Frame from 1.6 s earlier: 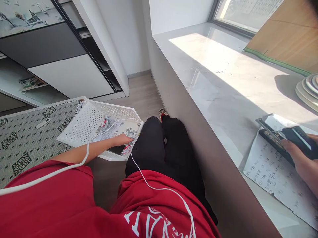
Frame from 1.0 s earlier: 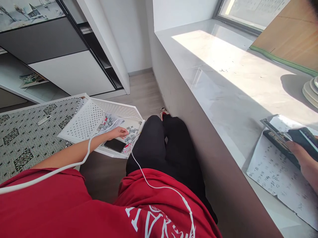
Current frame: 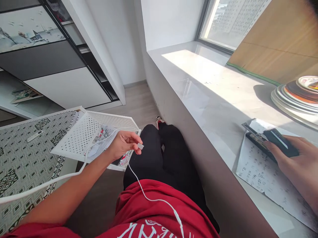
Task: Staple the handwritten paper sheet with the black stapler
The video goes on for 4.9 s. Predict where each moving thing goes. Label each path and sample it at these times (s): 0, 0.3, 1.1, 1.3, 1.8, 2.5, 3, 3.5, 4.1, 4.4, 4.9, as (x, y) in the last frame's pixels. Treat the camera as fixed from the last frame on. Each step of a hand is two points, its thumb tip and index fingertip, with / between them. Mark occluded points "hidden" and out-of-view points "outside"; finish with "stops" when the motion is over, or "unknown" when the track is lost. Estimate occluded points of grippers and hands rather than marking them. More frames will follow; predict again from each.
black stapler: (272, 141) (269, 137) (284, 136) (283, 136) (283, 135) (287, 137) (289, 136) (274, 141) outside outside outside
small strip of staples: (140, 146) (199, 109) (217, 103) (216, 101) (222, 101) (231, 102) stops
left hand: (142, 148)/(141, 144) (200, 109)/(195, 109) (213, 105)/(215, 101) (215, 104)/(220, 101) (264, 120)/(264, 119) (268, 125)/(269, 127) (260, 120)/(264, 121) (267, 134)/(262, 131) (251, 113)/(256, 120) (255, 102)/(261, 106) (229, 104)/(229, 106)
right hand: (266, 141)/(270, 137) (270, 139)/(270, 135) (280, 138)/(279, 135) (281, 137)/(280, 136) (282, 136)/(282, 134) (283, 137)/(284, 134) (286, 137)/(285, 133) (270, 143)/(267, 133) outside outside outside

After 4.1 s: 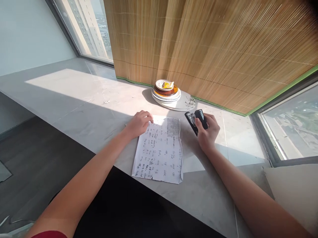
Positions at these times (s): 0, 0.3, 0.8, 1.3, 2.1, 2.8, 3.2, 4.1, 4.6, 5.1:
black stapler: (197, 121) (192, 121) (189, 121) (192, 120) (174, 132) (163, 142) (164, 141) (193, 136) stops
small strip of staples: (128, 123) (128, 123) (129, 121) (136, 113) (137, 115) (183, 111) (182, 116) stops
left hand: (148, 123)/(153, 126) (143, 116)/(148, 116) (132, 122)/(133, 123) (135, 114)/(140, 115) (135, 116)/(140, 114) (183, 115)/(185, 115) (169, 116)/(171, 118) (170, 141)/(178, 143) (169, 142)/(182, 143) (169, 142)/(182, 143)
right hand: (197, 118)/(196, 117) (192, 119)/(191, 118) (189, 120)/(188, 119) (192, 119)/(191, 118) (174, 133)/(173, 128) (163, 146)/(160, 139) (163, 145)/(160, 139) (196, 137)/(192, 129) stops

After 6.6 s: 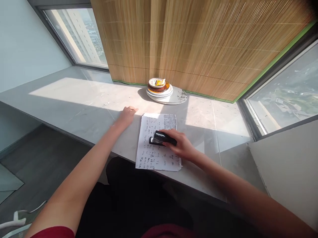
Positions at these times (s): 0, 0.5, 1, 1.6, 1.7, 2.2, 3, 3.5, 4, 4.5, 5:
black stapler: (162, 139) (161, 140) (158, 138) (159, 137) (159, 138) (158, 138) (154, 138) (153, 141) (163, 133) (172, 139) (172, 139)
left hand: (132, 113)/(137, 111) (145, 138)/(148, 131) (141, 135)/(145, 131) (140, 134)/(146, 130) (141, 136)/(146, 131) (149, 145)/(146, 135) (147, 143)/(142, 131) (125, 130)/(136, 125) (127, 139)/(123, 130) (168, 146)/(158, 139) (136, 130)/(135, 130)
right hand: (164, 143)/(159, 133) (165, 141)/(161, 135) (161, 140)/(159, 133) (163, 140)/(164, 133) (165, 140)/(167, 137) (167, 136)/(168, 137) (160, 140)/(158, 133) (163, 153)/(156, 151) (165, 135)/(164, 132) (160, 159)/(156, 150) (181, 122)/(180, 123)

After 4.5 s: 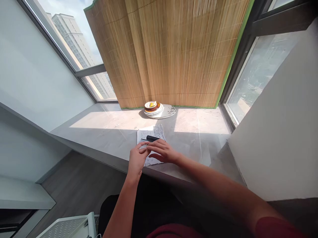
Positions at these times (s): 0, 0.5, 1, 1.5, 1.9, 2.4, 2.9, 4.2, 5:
black stapler: (153, 139) (153, 139) (153, 139) (153, 139) (153, 142) (155, 141) (156, 141) (169, 134) (162, 133)
left hand: (153, 145)/(149, 143) (136, 140)/(135, 140) (137, 131)/(139, 129) (134, 138)/(137, 137) (134, 137)/(138, 136) (145, 142)/(146, 140) (144, 144)/(145, 142) (157, 148)/(161, 141) (162, 153)/(166, 142)
right hand: (149, 155)/(146, 149) (170, 131)/(170, 132) (174, 131)/(171, 127) (173, 131)/(169, 129) (155, 146)/(151, 138) (158, 144)/(153, 138) (159, 143)/(154, 138) (173, 134)/(168, 131) (170, 134)/(163, 130)

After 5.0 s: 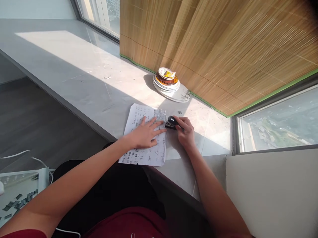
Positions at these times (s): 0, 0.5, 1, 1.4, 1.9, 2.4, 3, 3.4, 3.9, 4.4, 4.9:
right hand: (178, 125)/(172, 116) (177, 125)/(171, 116) (177, 125)/(169, 119) (176, 125)/(168, 119) (177, 127)/(168, 120) (177, 128)/(166, 120) (180, 125)/(175, 117) (176, 125)/(171, 117) (176, 126)/(168, 118) stops

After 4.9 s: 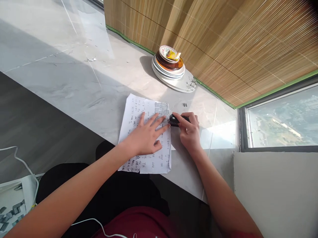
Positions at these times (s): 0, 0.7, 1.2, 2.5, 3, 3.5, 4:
black stapler: (179, 120) (180, 117) (155, 119) (150, 122) (150, 122) (150, 122) (148, 120)
handwritten paper sheet: (147, 135) (147, 135) (147, 135) (127, 128) (146, 134) (151, 137) (151, 137)
left hand: (160, 142)/(171, 125) (160, 140)/(171, 124) (93, 95)/(88, 87) (88, 94)/(86, 87) (89, 95)/(86, 88) (135, 115)/(139, 107) (127, 113)/(137, 106)
right hand: (183, 124)/(171, 114) (183, 121)/(184, 114) (158, 126)/(164, 125) (132, 95)/(136, 86) (150, 103)/(152, 92) (160, 101)/(157, 99) (157, 128)/(156, 119)

